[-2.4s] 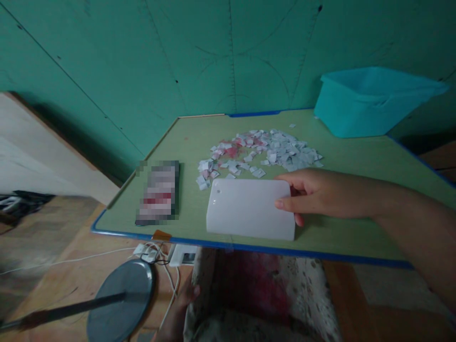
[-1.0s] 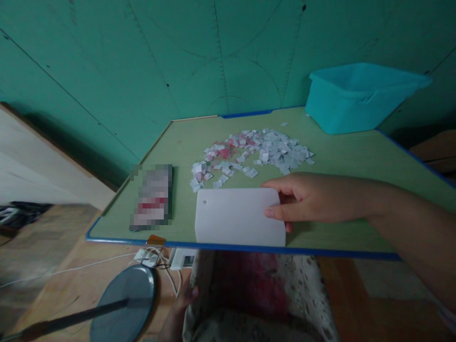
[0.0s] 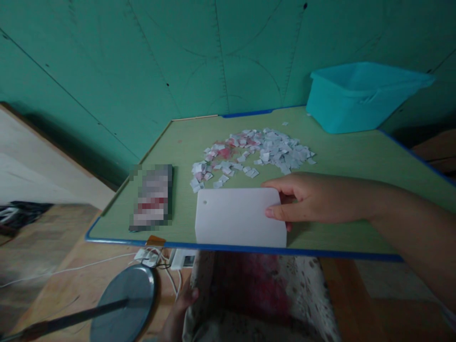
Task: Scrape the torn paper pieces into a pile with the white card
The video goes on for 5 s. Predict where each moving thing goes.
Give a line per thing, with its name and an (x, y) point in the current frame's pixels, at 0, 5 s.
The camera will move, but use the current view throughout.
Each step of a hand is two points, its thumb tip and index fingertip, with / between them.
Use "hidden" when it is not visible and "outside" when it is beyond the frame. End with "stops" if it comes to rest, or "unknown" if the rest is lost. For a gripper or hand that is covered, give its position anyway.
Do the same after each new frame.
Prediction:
white plastic card: (240, 217) (289, 147)
right hand: (268, 216)/(267, 220) (301, 147)/(309, 154)

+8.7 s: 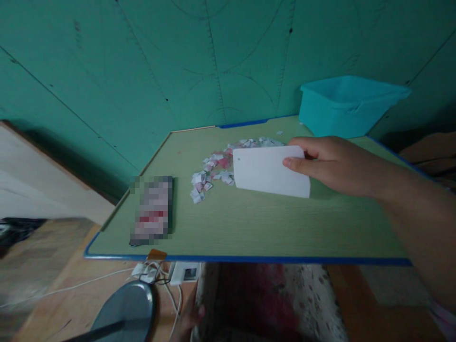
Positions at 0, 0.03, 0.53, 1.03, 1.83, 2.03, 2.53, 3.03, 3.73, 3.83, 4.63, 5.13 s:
white plastic card: (271, 170) (272, 170) (273, 160) (285, 156) (266, 158) (279, 156) (282, 158) (288, 154) (289, 152) (281, 150) (272, 159) (267, 161)
pile of torn paper pieces: (225, 161) (225, 161) (227, 162) (233, 160) (225, 163) (236, 157) (236, 157) (236, 157) (236, 157) (236, 157) (236, 157) (223, 163)
left hand: (198, 300)/(201, 299) (198, 299)/(200, 300) (198, 303)/(201, 302) (199, 300)/(200, 299) (198, 301)/(202, 304) (199, 303)/(202, 308) (200, 302)/(200, 310) (198, 303)/(204, 297) (199, 302)/(201, 304) (199, 303)/(200, 312) (200, 304)/(201, 312) (199, 304)/(204, 305)
right hand: (284, 162)/(294, 168) (284, 163)/(295, 169) (286, 156)/(294, 161) (294, 148)/(307, 156) (283, 156)/(289, 163) (290, 149)/(297, 159) (295, 147)/(308, 155) (301, 143)/(315, 150) (299, 141)/(314, 150) (294, 143)/(308, 152) (285, 152)/(292, 161) (281, 157)/(287, 163)

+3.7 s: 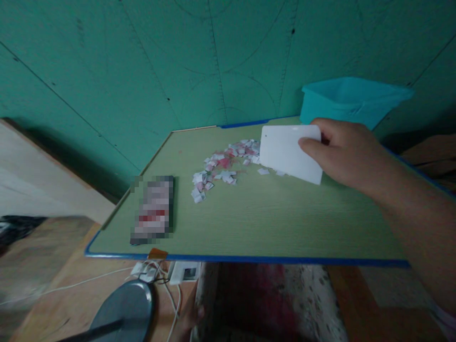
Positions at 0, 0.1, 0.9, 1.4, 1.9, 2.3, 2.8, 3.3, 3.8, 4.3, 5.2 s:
white plastic card: (291, 152) (283, 150) (273, 159) (269, 161) (264, 170) (261, 175) (256, 174) (259, 179) (258, 177) (259, 180) (259, 182)
pile of torn paper pieces: (239, 157) (239, 157) (239, 157) (225, 163) (222, 163) (243, 148) stops
right hand: (301, 141)/(316, 150) (297, 143)/(310, 152) (287, 152)/(294, 161) (283, 157)/(289, 163) (278, 164)/(283, 170) (275, 169)/(280, 174) (273, 170)/(278, 175) (273, 171)/(279, 177) (273, 171)/(276, 175) (273, 173)/(280, 179) (272, 174)/(278, 180)

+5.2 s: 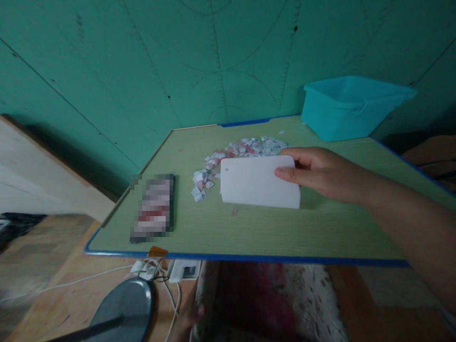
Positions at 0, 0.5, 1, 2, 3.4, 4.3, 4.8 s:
white plastic card: (259, 181) (261, 180) (259, 179) (254, 194) (251, 229) (269, 145) (275, 149)
left hand: (204, 298)/(202, 297) (199, 300)/(202, 303) (199, 299)/(200, 294) (202, 297)/(202, 288) unknown
right hand: (273, 173)/(279, 179) (274, 171)/(278, 177) (273, 170)/(275, 176) (271, 184)/(273, 189) (272, 217)/(280, 224) (294, 135)/(284, 141) (293, 135)/(289, 137)

